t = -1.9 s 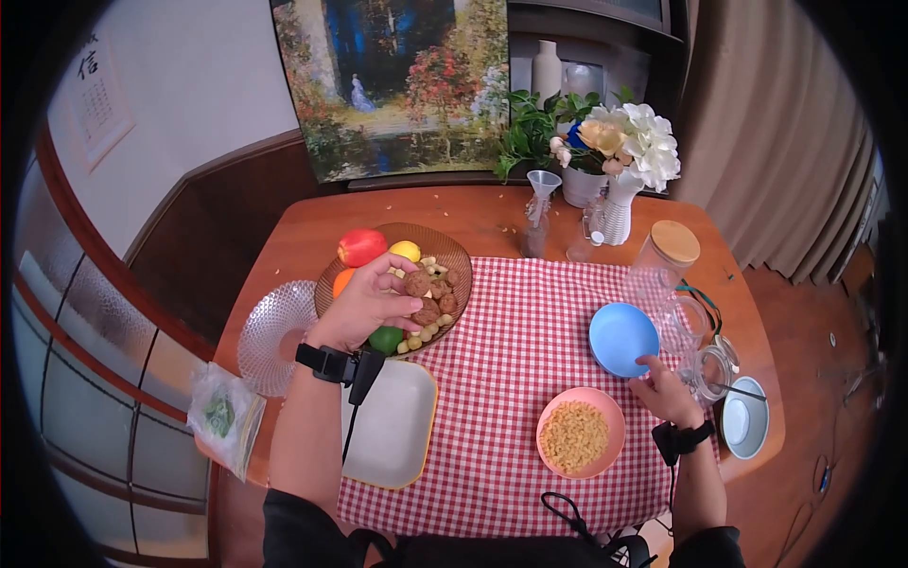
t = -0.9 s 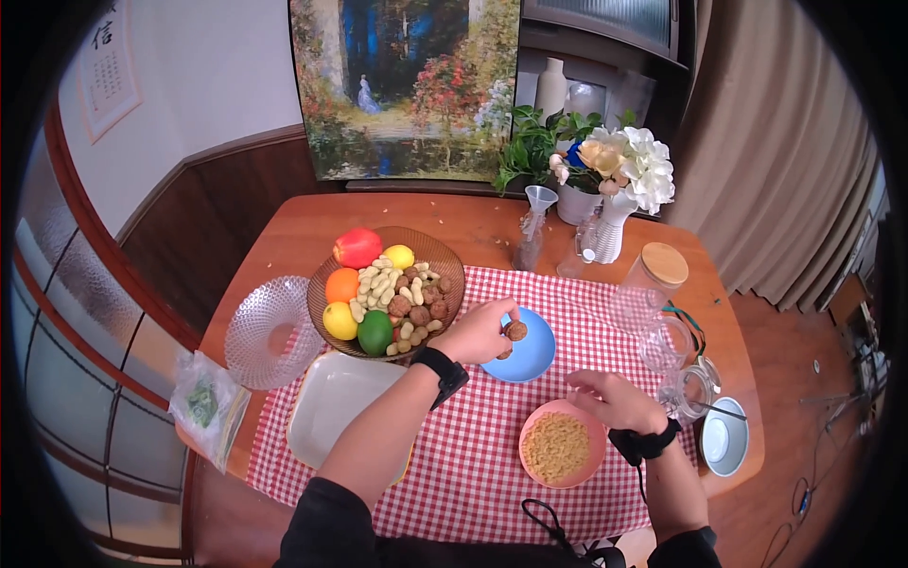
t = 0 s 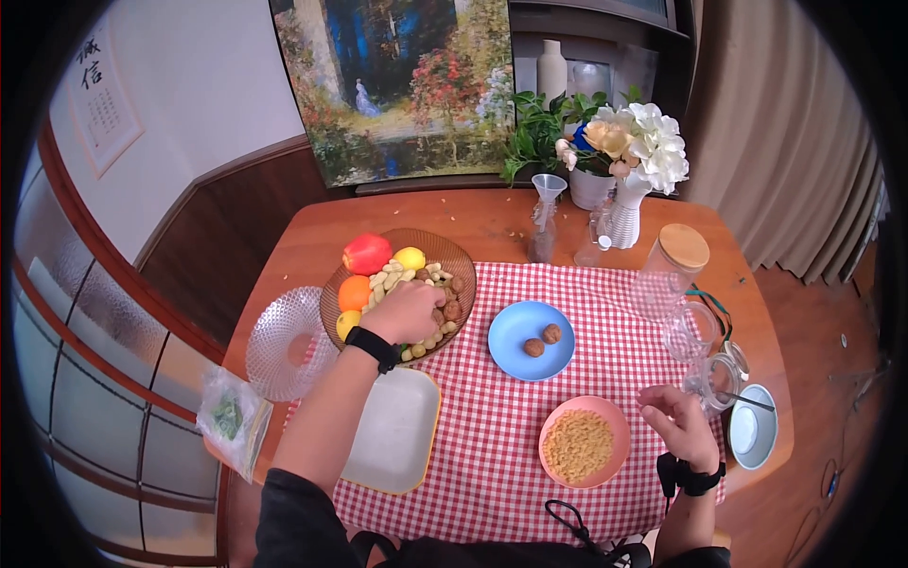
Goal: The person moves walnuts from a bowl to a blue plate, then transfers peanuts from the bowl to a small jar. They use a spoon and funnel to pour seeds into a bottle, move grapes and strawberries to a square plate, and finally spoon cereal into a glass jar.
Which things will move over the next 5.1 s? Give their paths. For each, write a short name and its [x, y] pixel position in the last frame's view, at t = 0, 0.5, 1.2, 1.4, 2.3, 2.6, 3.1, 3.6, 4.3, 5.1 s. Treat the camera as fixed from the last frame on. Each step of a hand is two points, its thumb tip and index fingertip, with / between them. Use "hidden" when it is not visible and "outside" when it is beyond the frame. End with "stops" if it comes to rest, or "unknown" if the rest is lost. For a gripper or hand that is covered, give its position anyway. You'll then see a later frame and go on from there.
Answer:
pair of walnuts: hidden hidden [440, 301] [480, 289] [520, 335] stops
left hand: [432, 324]/[440, 304] [430, 323]/[437, 305] [429, 318]/[426, 302] [479, 306]/[465, 289] [485, 292]/[483, 280] [447, 311]/[447, 283] [452, 307]/[455, 299] [533, 322]/[527, 310] [529, 302]/[517, 294] [412, 307]/[421, 299]
right hand: [648, 410]/[646, 398] [644, 424]/[643, 409] [649, 428]/[648, 412] [649, 429]/[648, 412] [651, 438]/[652, 420] [637, 434]/[635, 417] [626, 440]/[626, 419] [629, 445]/[630, 426] [643, 453]/[645, 435] [645, 451]/[647, 431]

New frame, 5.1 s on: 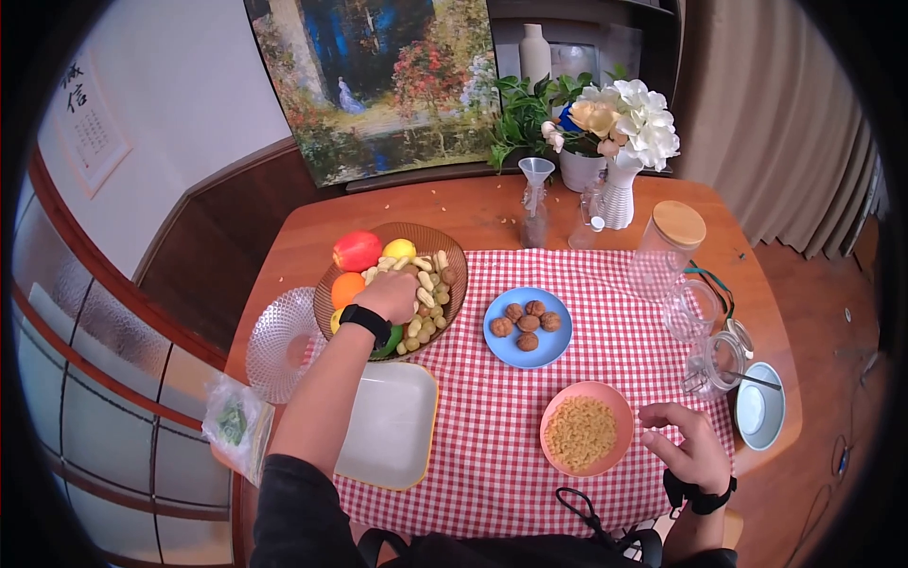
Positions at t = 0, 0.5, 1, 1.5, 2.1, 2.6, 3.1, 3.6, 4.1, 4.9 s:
left hand: [404, 301]/[413, 293] [405, 302]/[406, 286] [432, 267]/[428, 268] [449, 282]/[440, 269] [517, 350]/[514, 339] [384, 262]/[387, 256] [409, 278]/[416, 266] [418, 268]/[431, 258] [428, 262]/[422, 252] [562, 346]/[556, 326]

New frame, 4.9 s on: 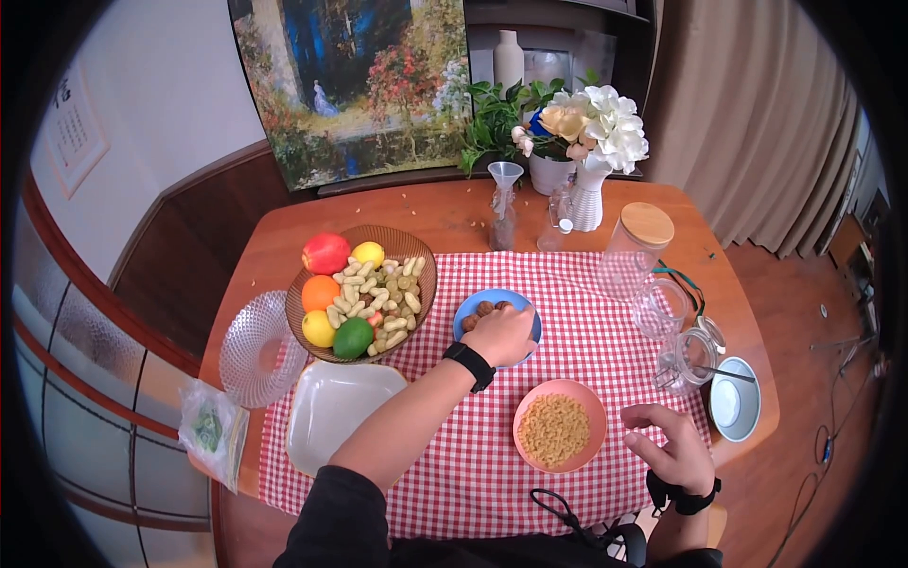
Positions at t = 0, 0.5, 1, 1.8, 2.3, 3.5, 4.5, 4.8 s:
left hand: [532, 344]/[525, 326] [355, 273]/[365, 270] [368, 301]/[369, 294] [406, 268]/[392, 274] [492, 335]/[483, 318] [368, 295]/[368, 289] [368, 304]/[368, 295] [370, 307]/[368, 293]
right hand: [631, 439]/[633, 417] [618, 426]/[617, 408] [614, 427]/[613, 405] [614, 425]/[612, 404] [624, 432]/[624, 411] [622, 420]/[621, 397] [619, 423]/[620, 411] [602, 433]/[605, 430]

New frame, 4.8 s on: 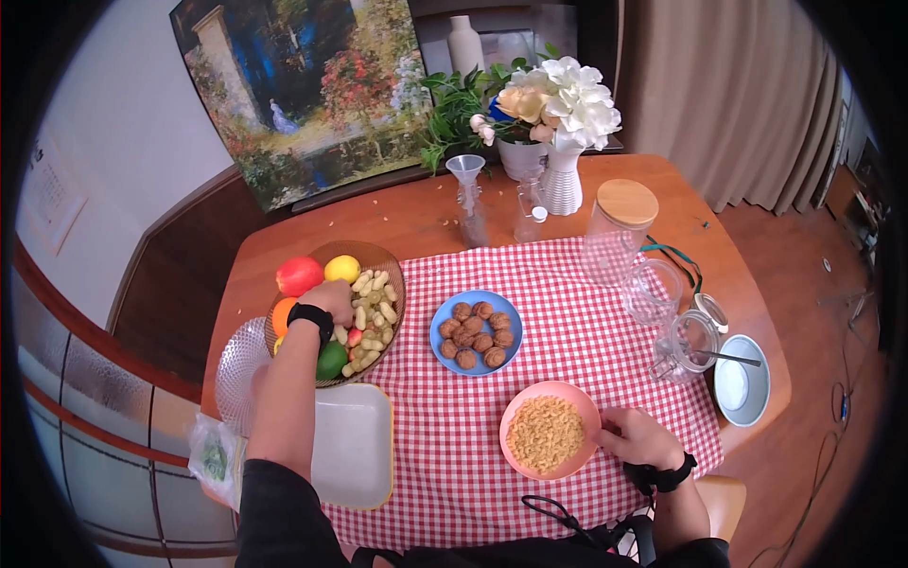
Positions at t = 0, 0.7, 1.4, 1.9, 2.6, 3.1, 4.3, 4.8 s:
pink bowl of cereal: [550, 430] [550, 430] [550, 430] [529, 442] [542, 419] [573, 394] [574, 387] [574, 387]
left hand: [345, 325]/[342, 310] [417, 305]/[414, 289] [486, 322]/[477, 302] [439, 462]/[431, 430] [463, 478]/[454, 446] [471, 475]/[463, 447] [482, 438]/[479, 423] [479, 443]/[472, 431]
right hand: [594, 436]/[599, 430] [591, 433]/[592, 439] [592, 431]/[590, 437] [574, 447]/[571, 445] [593, 420]/[586, 429] [617, 400]/[610, 417] [545, 298]/[563, 274] [459, 209]/[488, 198]

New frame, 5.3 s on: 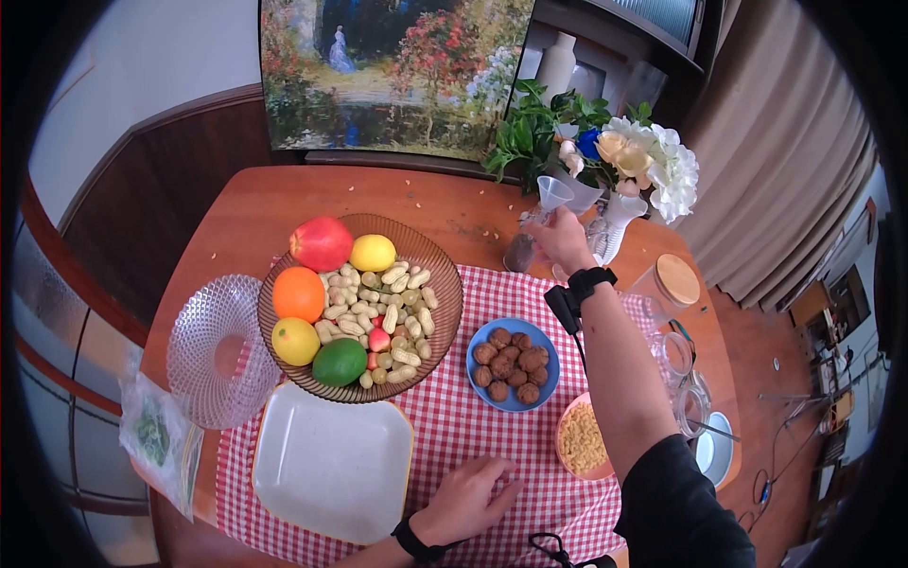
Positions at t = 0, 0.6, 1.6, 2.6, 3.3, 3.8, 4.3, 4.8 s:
open glass bottle: [528, 241] [541, 229] hidden [653, 516] [742, 476] stops
clear plastic funnel: [553, 193] [580, 182] [640, 536] [626, 488] [626, 480] stops
left hand: [519, 487]/[510, 472] [521, 486]/[512, 472] [625, 555]/[652, 501] [613, 508]/[585, 419] [612, 495]/[589, 411] [600, 494]/[580, 408] [604, 496]/[584, 407] unknown
right hand: [526, 224]/[545, 219] [543, 214]/[557, 212] [602, 542]/[615, 516] [656, 537]/[678, 503] [743, 479]/[750, 475] [737, 472]/[744, 469] [733, 471]/[738, 459] [734, 469]/[734, 458]

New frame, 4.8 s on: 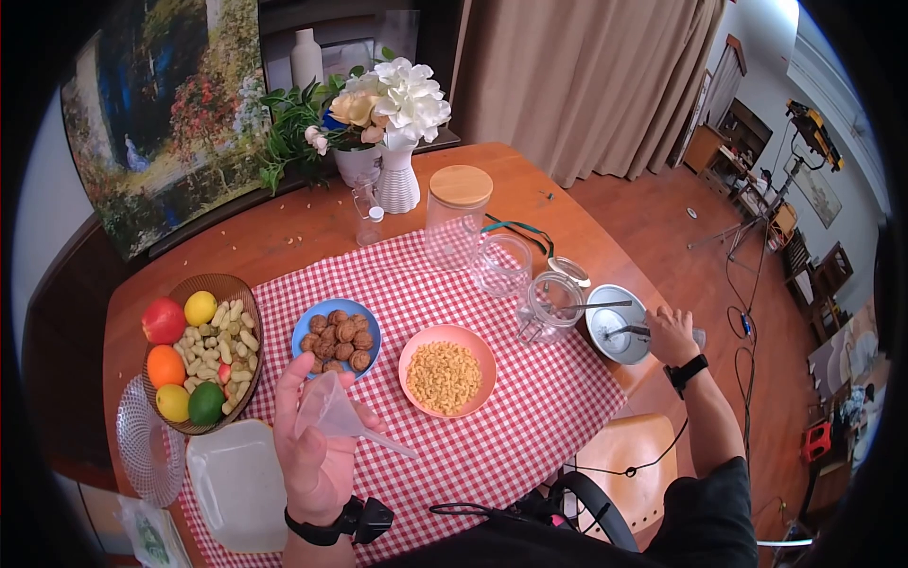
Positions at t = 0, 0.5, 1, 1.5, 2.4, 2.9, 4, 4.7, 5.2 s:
open glass bottle: [670, 335] [671, 332] [672, 324] [674, 308] [677, 295] [686, 327] [485, 447] [560, 381] [552, 379]
clear plastic funnel: [334, 410] [332, 410] [328, 411] [328, 413] [331, 413] [326, 412] [453, 448] [600, 347] [604, 344]
right hand: [657, 331]/[652, 320] [655, 329]/[651, 323] [653, 324]/[649, 319] [651, 313]/[652, 312] [647, 308]/[654, 302] [672, 330]/[670, 320] [495, 463]/[479, 429] [564, 388]/[569, 351] [560, 385]/[568, 343]

